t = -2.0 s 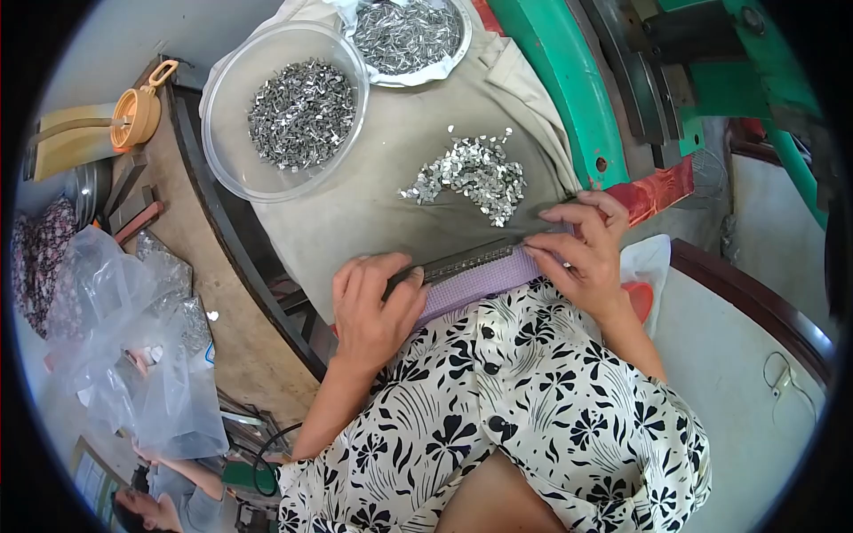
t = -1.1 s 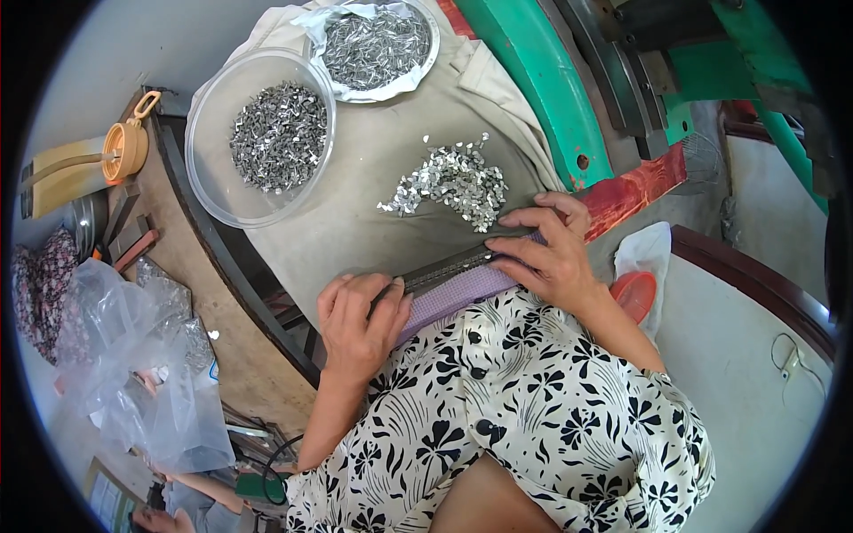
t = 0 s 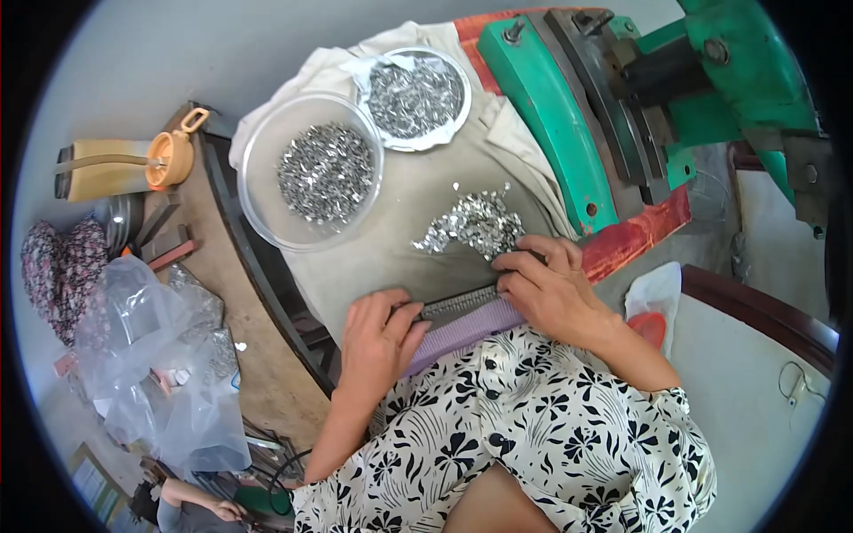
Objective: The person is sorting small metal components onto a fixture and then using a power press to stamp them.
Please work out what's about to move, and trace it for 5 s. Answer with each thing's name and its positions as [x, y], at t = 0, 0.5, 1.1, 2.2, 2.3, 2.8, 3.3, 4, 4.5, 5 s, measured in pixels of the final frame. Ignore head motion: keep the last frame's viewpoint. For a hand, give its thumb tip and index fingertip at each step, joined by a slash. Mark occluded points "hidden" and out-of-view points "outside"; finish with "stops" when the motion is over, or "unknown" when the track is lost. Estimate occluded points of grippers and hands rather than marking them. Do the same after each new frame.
slotted metal fixture bar: [460, 305] [462, 299] [462, 299] [462, 299] [462, 299] [462, 299] [462, 299] [457, 303] [446, 305] [433, 310]
plain flat steel bar: [530, 257] [564, 251] stops
bunch of thin metal pins: hidden hidden hidden [417, 73] [417, 66] [420, 77] [423, 79] hidden hidden [420, 307]
left hand: [419, 329]/[414, 308] outside outside [420, 90]/[402, 72] [417, 81]/[403, 67] [402, 86]/[387, 85] [406, 82]/[404, 75] [429, 327]/[419, 299] [423, 327]/[412, 302] [421, 325]/[413, 308]
right hand: [507, 296]/[505, 284] [431, 129]/[427, 119] [403, 123]/[402, 118] [410, 71]/[408, 80] [416, 63]/[411, 76] [409, 83]/[399, 97] [416, 76]/[410, 89] [460, 272]/[463, 266] [448, 284]/[448, 278] [425, 306]/[428, 295]

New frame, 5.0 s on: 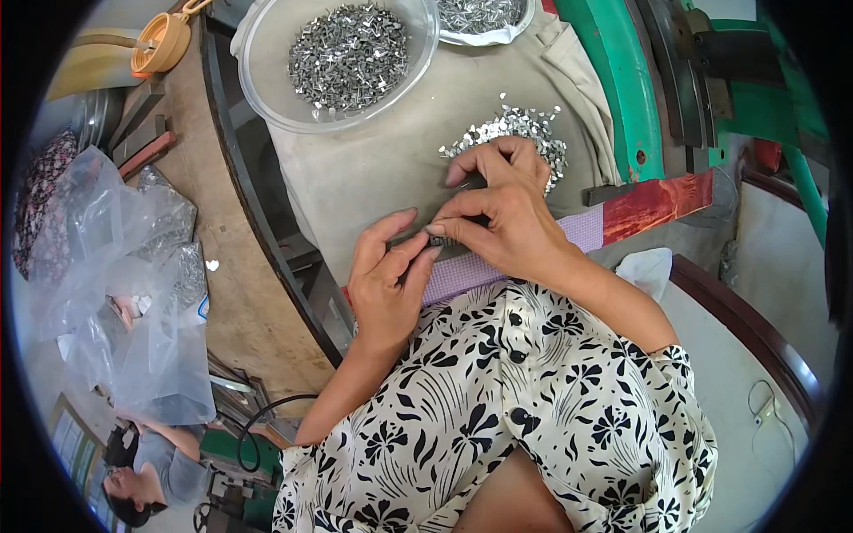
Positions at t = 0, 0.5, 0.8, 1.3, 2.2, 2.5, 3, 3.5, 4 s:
slotted metal fixture bar: [445, 239] [439, 242] [445, 240] [440, 242] [458, 234] [460, 235] [464, 235] stops
bunch of thin metal pins: [433, 231] [429, 231] [431, 230] [429, 230] [458, 224] [464, 223] [473, 221] [493, 218] [502, 217]
right hand: [440, 231]/[445, 218] [441, 235]/[445, 221] [446, 231]/[448, 218] [445, 237]/[448, 220] [465, 228]/[477, 217] [470, 232]/[477, 216] [482, 229]/[490, 217] [504, 225]/[509, 214] [509, 226]/[516, 212]

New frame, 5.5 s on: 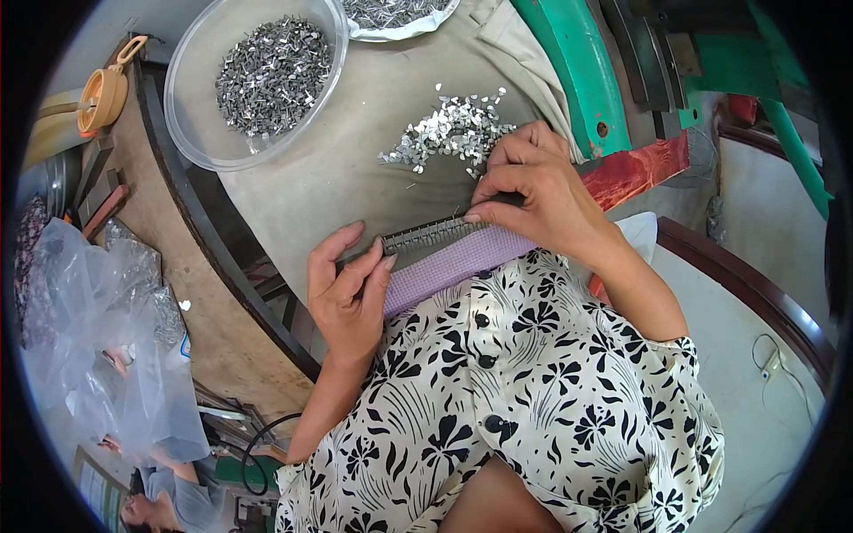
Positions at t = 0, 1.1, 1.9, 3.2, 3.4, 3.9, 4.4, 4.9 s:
plain flat steel bar: hidden hidden hidden [499, 226] [436, 239] [432, 239] [440, 236] [440, 236]
left hand: [384, 262]/[379, 241] [387, 262]/[381, 240] [391, 246]/[378, 242] [360, 246]/[350, 252] [371, 244]/[356, 256] [393, 257]/[380, 262] stops
right hand: [474, 220]/[482, 202] [491, 213]/[491, 198] [486, 220]/[483, 206] [542, 242]/[544, 213] [484, 246]/[475, 221] [486, 244]/[475, 214] [499, 242]/[493, 208] [499, 240]/[493, 208]

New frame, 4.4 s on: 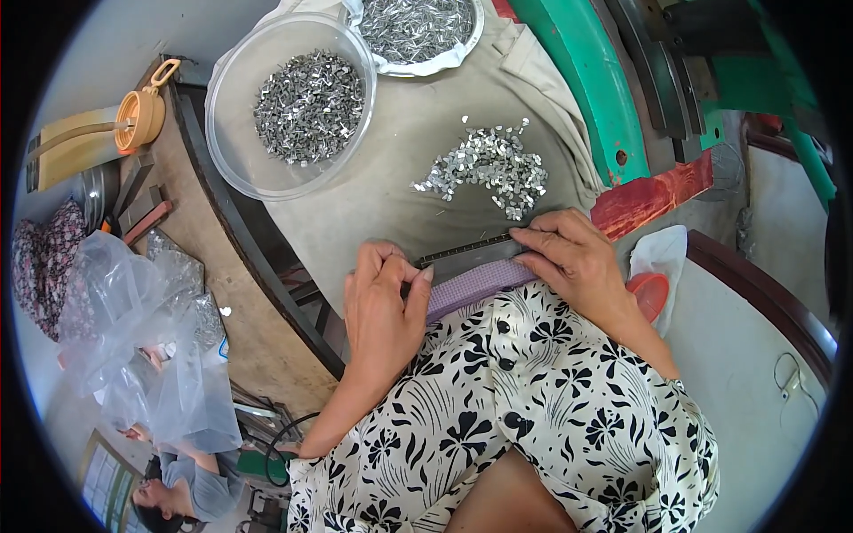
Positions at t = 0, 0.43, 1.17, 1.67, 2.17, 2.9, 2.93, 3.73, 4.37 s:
slotted metal fixture bar: [464, 248] [463, 250] [474, 271] [493, 249] [688, 133] [688, 180] [689, 182] [660, 105] [657, 102]
plain flat steel bar: [467, 259] [466, 259] [468, 268] [494, 244] [692, 133] [691, 179] [691, 180] [670, 98] [668, 106]
left hand: [424, 277]/[412, 284] [425, 277]/[413, 284] [425, 294]/[418, 269] [436, 262]/[442, 240] [652, 96]/[672, 85] [681, 128]/[672, 118] [680, 129]/[670, 118] [623, 129]/[669, 109] [621, 135]/[637, 39]
right hand: [523, 263]/[517, 231] [523, 261]/[517, 232] [516, 269]/[520, 250] [534, 252]/[539, 230] [692, 175]/[709, 168] [678, 212]/[696, 208] [678, 211]/[695, 207] [682, 95]/[676, 79] [803, 220]/[813, 228]

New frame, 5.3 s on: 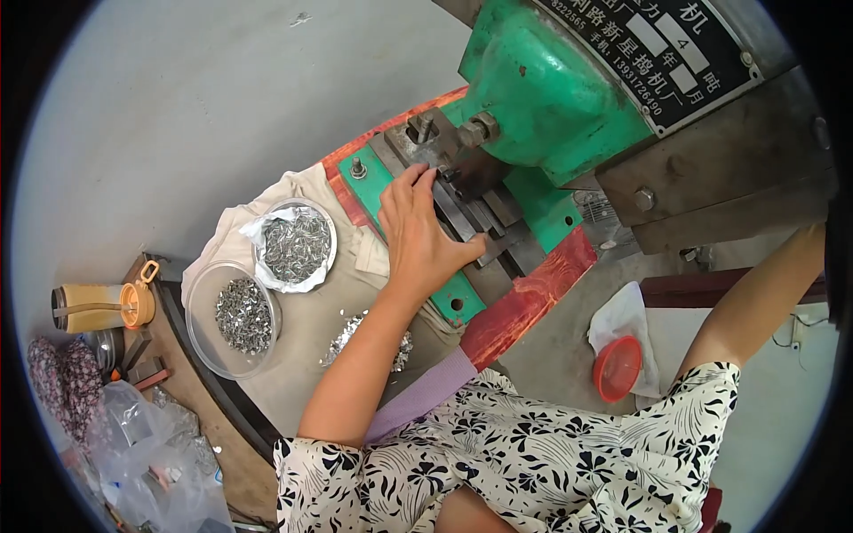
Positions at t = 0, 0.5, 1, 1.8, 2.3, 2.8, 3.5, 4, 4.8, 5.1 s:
slotted metal fixture bar: [467, 221] [465, 221] [464, 219] [476, 242] [482, 241] [491, 236] [442, 313] [252, 301] [398, 395] [396, 396]
plain flat steel bar: [473, 217] [470, 217] [469, 216] [484, 239] [480, 237] [476, 239] [392, 346] [215, 287] [452, 342] [446, 346]
left hand: [471, 237]/[431, 170] [473, 233]/[429, 167] [470, 233]/[430, 165] [482, 273]/[443, 201] [490, 281]/[446, 199] [488, 285]/[451, 215] [419, 302]/[437, 298] [216, 302]/[209, 270] [401, 408]/[387, 394] [301, 366]/[291, 344]

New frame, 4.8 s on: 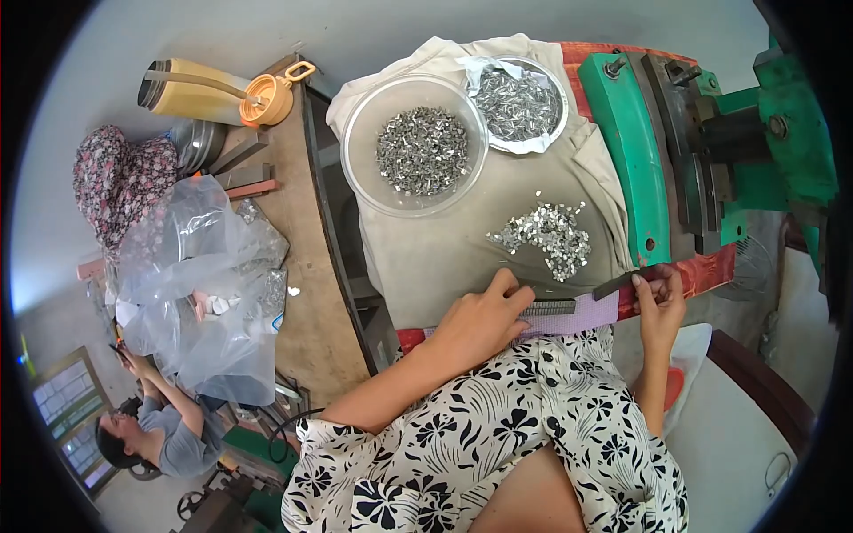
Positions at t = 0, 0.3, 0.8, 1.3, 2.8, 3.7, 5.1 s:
plain flat steel bar: [624, 281] [622, 281] [640, 276] stops
left hand: [529, 323]/[522, 301] [468, 231]/[474, 202] [403, 192]/[403, 175] [517, 326]/[519, 302] [520, 302]/[523, 289] [513, 264]/[521, 248] [511, 270]/[513, 260]
right hand: [638, 280]/[650, 269] [638, 278]/[651, 266] [629, 297]/[634, 287] [555, 316]/[558, 300] [555, 305]/[553, 293] [550, 276]/[552, 266] [550, 312]/[550, 301]

